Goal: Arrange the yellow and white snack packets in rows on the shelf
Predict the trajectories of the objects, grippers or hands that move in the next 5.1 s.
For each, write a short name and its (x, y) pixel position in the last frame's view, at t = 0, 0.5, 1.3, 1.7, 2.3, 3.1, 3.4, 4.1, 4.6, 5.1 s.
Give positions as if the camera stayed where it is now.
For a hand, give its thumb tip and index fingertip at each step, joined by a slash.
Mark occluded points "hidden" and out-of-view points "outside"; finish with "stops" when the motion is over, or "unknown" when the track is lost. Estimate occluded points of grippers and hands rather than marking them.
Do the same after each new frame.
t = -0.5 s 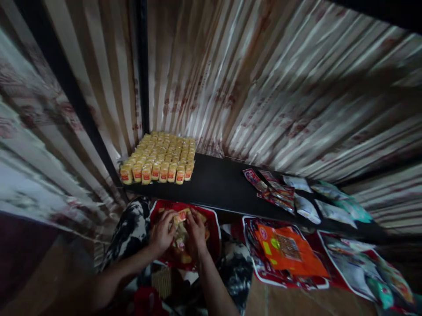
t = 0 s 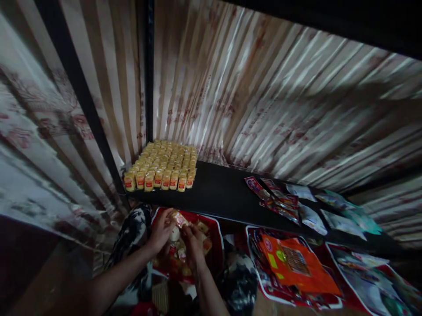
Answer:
yellow snack packet with red label: (179, 219) (185, 212) (191, 184) stops
yellow snack packet with red label: hidden hidden hidden hidden hidden hidden hidden (181, 229) (163, 208) (158, 186)
left hand: (174, 219)/(174, 211) (182, 215)/(187, 208) (181, 201)/(187, 190) (181, 201)/(188, 189) (181, 203)/(189, 193) unknown
right hand: (185, 225)/(186, 225) (188, 220)/(190, 210) (192, 188)/(193, 184) (191, 186)/(192, 184) (191, 189)/(194, 184) (176, 255)/(176, 253) (178, 247)/(178, 248) (189, 227)/(189, 225) (168, 215)/(172, 207) (159, 191)/(162, 187)

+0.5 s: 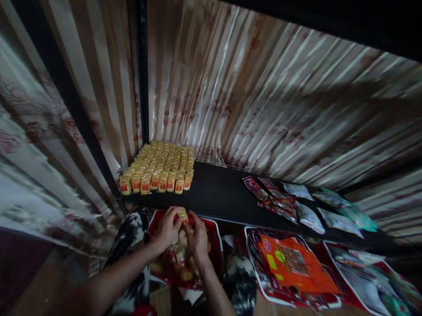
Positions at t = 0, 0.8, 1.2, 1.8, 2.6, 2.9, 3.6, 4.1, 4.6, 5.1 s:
yellow snack packet with red label: (183, 215) (188, 185) stops
yellow snack packet with red label: hidden hidden hidden hidden hidden hidden (179, 232) (160, 211) (154, 189) (153, 184)
left hand: (180, 218)/(184, 211) (178, 204)/(184, 192) (178, 204)/(185, 191) (178, 205)/(186, 195) unknown
right hand: (185, 223)/(188, 213) (189, 190)/(191, 185) (188, 188)/(190, 185) (188, 191)/(191, 185) (174, 259)/(174, 256) (176, 251)/(176, 251) (187, 230)/(187, 228) (165, 219)/(169, 211) (155, 194)/(159, 189) (157, 190)/(160, 185)

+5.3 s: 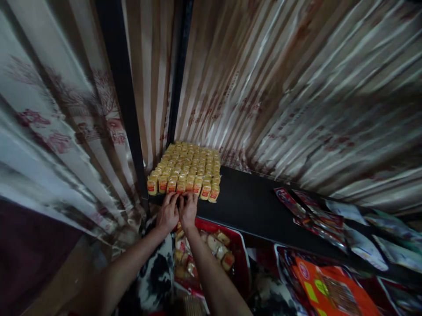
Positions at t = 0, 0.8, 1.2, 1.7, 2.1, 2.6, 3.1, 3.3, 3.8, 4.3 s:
yellow snack packet with red label: hidden hidden hidden hidden (188, 247) (194, 238) (195, 233) (196, 232) (189, 218) (192, 194)
left hand: (173, 208)/(179, 194) (173, 206)/(180, 191) (177, 217)/(186, 209) (187, 267)/(188, 265) (183, 250)/(187, 247) (191, 232)/(193, 233) (194, 243)/(192, 229) (192, 238)/(189, 220) (189, 225)/(193, 214) (178, 211)/(183, 201)
right hand: (184, 197)/(182, 196) (183, 203)/(179, 197) (193, 254)/(189, 250) (186, 278)/(186, 278) unknown

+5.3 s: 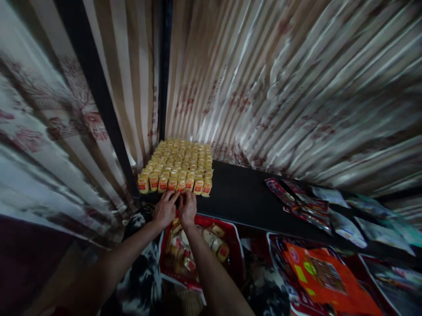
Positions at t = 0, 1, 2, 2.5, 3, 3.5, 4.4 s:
yellow snack packet with red label: hidden hidden hidden (190, 234) (190, 228) (192, 197) (190, 190)

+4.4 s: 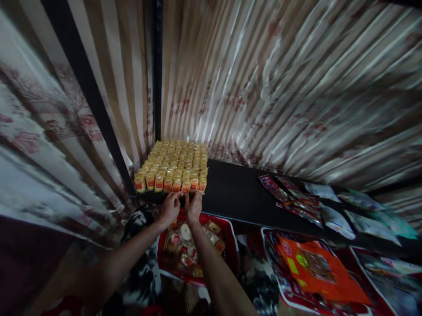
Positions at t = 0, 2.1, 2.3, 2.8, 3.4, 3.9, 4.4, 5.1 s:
yellow snack packet with red label: hidden (177, 219) (180, 220) (190, 217) (195, 203) (194, 191) stops
left hand: (176, 200)/(183, 193) (178, 220)/(178, 215) (179, 221)/(181, 215) (180, 226)/(183, 215) (187, 212)/(188, 204) (183, 209)/(190, 201) (185, 204)/(192, 195) (185, 204)/(193, 192)

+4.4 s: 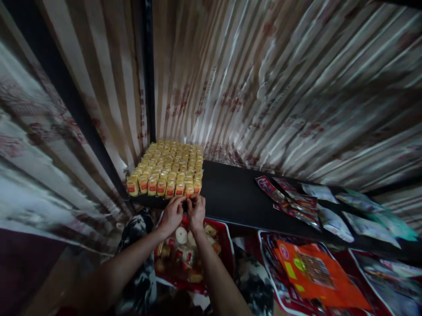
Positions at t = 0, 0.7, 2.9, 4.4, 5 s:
left hand: (178, 208)/(187, 198) (179, 208)/(187, 195) (169, 240)/(171, 236) (188, 208)/(193, 201) (188, 206)/(192, 198)

